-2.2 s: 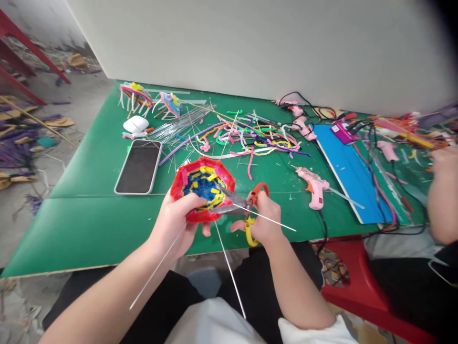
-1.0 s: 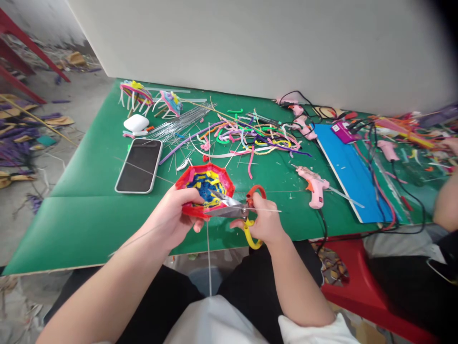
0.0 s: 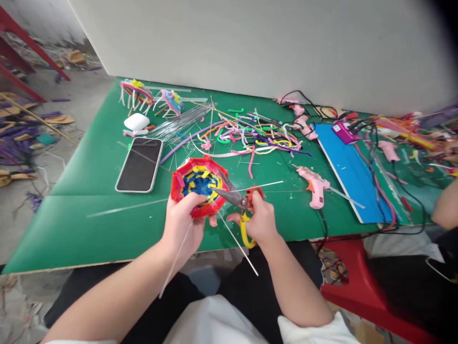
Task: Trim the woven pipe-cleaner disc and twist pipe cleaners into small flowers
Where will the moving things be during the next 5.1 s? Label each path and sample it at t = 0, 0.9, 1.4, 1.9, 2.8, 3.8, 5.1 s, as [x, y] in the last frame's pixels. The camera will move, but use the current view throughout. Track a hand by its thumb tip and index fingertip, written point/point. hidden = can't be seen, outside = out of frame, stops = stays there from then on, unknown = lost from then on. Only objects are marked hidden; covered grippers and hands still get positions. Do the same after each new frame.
red, yellow and blue woven pipe-cleaner disc: [200, 186] [208, 183] [213, 177] [217, 170] [214, 176] [209, 185] [205, 178]
scissors with orange and yellow handles: [244, 204] [272, 187] [285, 187] [288, 184] [286, 185] [248, 194] [249, 190]
left hand: [208, 195]/[201, 189] [211, 189]/[210, 172] [208, 174]/[214, 176] [194, 188]/[217, 164] [213, 183]/[216, 182] [214, 187]/[212, 170] [216, 187]/[209, 182]
right hand: [228, 211]/[248, 208] [249, 194]/[258, 194] [265, 185]/[263, 185] [265, 181]/[268, 178] [268, 184]/[266, 177] [235, 200]/[245, 187] [236, 196]/[249, 190]

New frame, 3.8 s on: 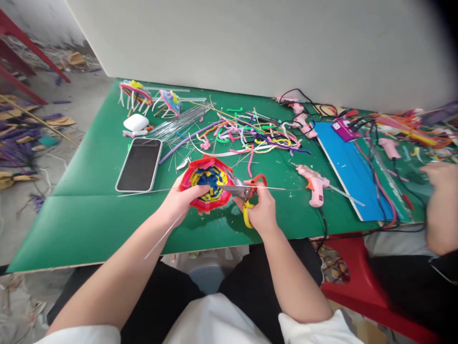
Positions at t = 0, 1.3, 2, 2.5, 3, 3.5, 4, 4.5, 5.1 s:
red, yellow and blue woven pipe-cleaner disc: [208, 184] [203, 177] [205, 181] [213, 189] [215, 191] [214, 192] [213, 192] [208, 191] [212, 186]
scissors with orange and yellow handles: [247, 193] [248, 189] [273, 191] [258, 196] [256, 197] [256, 198] [253, 200] [251, 204] [280, 190]
left hand: [212, 187]/[210, 169] [214, 186]/[208, 181] [213, 186]/[208, 183] [216, 191]/[215, 180] [219, 193]/[216, 184] [218, 193]/[213, 185] [219, 195]/[214, 188] [211, 194]/[211, 189] [216, 187]/[218, 179]
right hand: [234, 199]/[244, 186] [235, 195]/[248, 189] [252, 192]/[259, 184] [242, 196]/[251, 188] [243, 200]/[248, 188] [243, 200]/[248, 190] [243, 202]/[250, 202] [244, 203]/[250, 205] [261, 188]/[263, 193]

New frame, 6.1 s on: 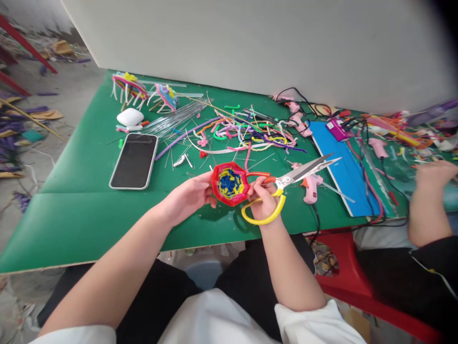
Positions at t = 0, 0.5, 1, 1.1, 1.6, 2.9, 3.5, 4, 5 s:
red, yellow and blue woven pipe-cleaner disc: [230, 183] [208, 177] [178, 186] [175, 175] [191, 161] [199, 166] [188, 162] [213, 174] [233, 181]
scissors with orange and yellow handles: [279, 184] [280, 189] [284, 180] [284, 180] [283, 180] [279, 179] [279, 178] [268, 181] [269, 177]
left hand: [214, 186]/[231, 175] [204, 176]/[207, 161] [160, 186]/[162, 169] [163, 178]/[166, 162] [166, 176]/[183, 146] [175, 170]/[181, 158] [167, 156]/[162, 150] [205, 191]/[216, 191] [228, 213]/[241, 208]
right hand: [255, 184]/[257, 185] [252, 192]/[255, 189] [260, 183]/[262, 182] [260, 183]/[262, 183] [259, 183]/[261, 183] [256, 182]/[258, 182] [255, 183]/[257, 183] [253, 189]/[244, 186] [243, 185]/[246, 178]

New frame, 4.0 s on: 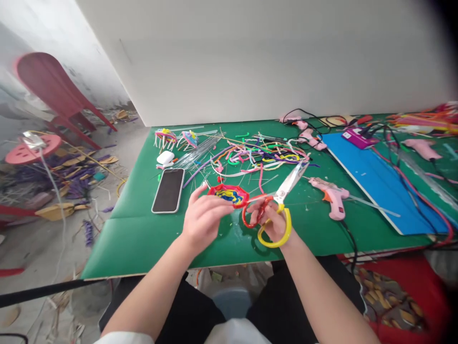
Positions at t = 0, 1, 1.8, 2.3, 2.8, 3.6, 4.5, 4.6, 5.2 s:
red, yellow and blue woven pipe-cleaner disc: [228, 196] [246, 201] [237, 209] [195, 186] [215, 199] [222, 204] [222, 205] [221, 205] [216, 207]
scissors with orange and yellow handles: [278, 199] [281, 195] [281, 203] [274, 205] [259, 208] [257, 212] [258, 214] [257, 214] [256, 218]
left hand: [222, 210]/[231, 210] [244, 230]/[255, 225] [239, 207]/[235, 199] [202, 186]/[195, 181] [219, 198]/[213, 190] [226, 204]/[220, 195] [228, 205]/[222, 196] [227, 205]/[221, 197] [223, 206]/[217, 197]
right hand: [265, 207]/[258, 205] [257, 204]/[260, 197] [260, 211]/[258, 203] [255, 218]/[268, 201] [250, 219]/[262, 205] [246, 220]/[264, 216] [248, 219]/[262, 216] [248, 220]/[262, 217] [249, 224]/[263, 218]

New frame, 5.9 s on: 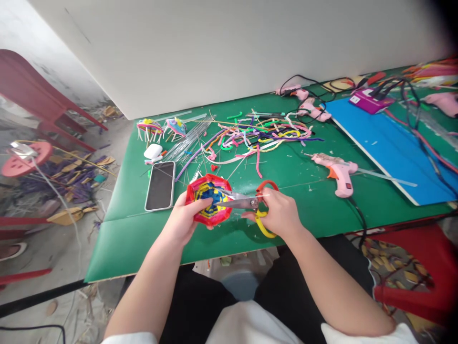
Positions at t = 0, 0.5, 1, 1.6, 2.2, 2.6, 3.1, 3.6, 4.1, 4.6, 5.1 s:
red, yellow and blue woven pipe-cleaner disc: [209, 200] [207, 202] [212, 202] [205, 204] [209, 204] [209, 202] [208, 204] [209, 208] [205, 198] [206, 203] [216, 208]
scissors with orange and yellow handles: [253, 203] [253, 209] [258, 202] [253, 209] [258, 205] [257, 204] [255, 205] [256, 212] [264, 207] [274, 193] [259, 198]
left hand: [216, 199]/[211, 190] [212, 203]/[208, 195] [216, 199]/[210, 191] [210, 203]/[206, 195] [214, 202]/[210, 194] [221, 205]/[214, 191] [222, 206]/[212, 192] [224, 210]/[217, 198] [216, 203]/[208, 189] [219, 207]/[210, 195] [229, 209]/[224, 198]
right hand: [245, 210]/[261, 204] [256, 213]/[263, 212] [258, 208]/[267, 208] [257, 214]/[264, 213] [257, 210]/[265, 211] [248, 209]/[260, 201] [239, 223]/[257, 200] [257, 213]/[259, 209] [260, 205]/[265, 204] [252, 202]/[270, 189] [248, 205]/[263, 196]

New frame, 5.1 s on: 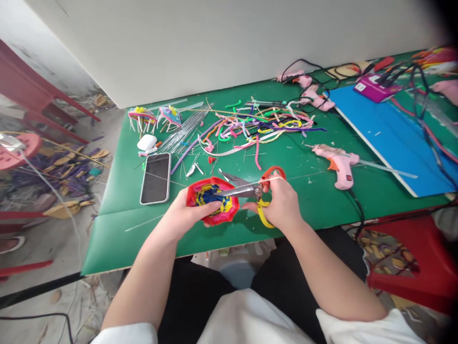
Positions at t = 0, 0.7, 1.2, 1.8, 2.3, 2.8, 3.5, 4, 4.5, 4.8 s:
red, yellow and blue woven pipe-cleaner disc: [213, 201] [216, 204] [216, 209] [224, 216] [218, 200] [218, 201] [222, 207] [223, 204] [220, 189] [211, 190]
scissors with orange and yellow handles: [258, 190] [255, 194] [257, 200] [258, 202] [255, 192] [253, 191] [257, 196] [260, 196] [277, 186] [284, 178]
left hand: [227, 202]/[222, 191] [229, 205]/[225, 196] [228, 213]/[223, 202] [231, 223]/[234, 219] [229, 203]/[225, 190] [230, 204]/[226, 191] [234, 212]/[230, 198] [234, 209]/[228, 198] [227, 198]/[222, 184] [217, 187]/[213, 182]
right hand: [246, 198]/[262, 188] [247, 199]/[262, 196] [248, 205]/[263, 201] [252, 207]/[264, 204] [246, 198]/[260, 193] [240, 208]/[255, 191] [256, 202]/[265, 199] [255, 200]/[268, 202] [253, 188]/[266, 188] [258, 189]/[263, 181]

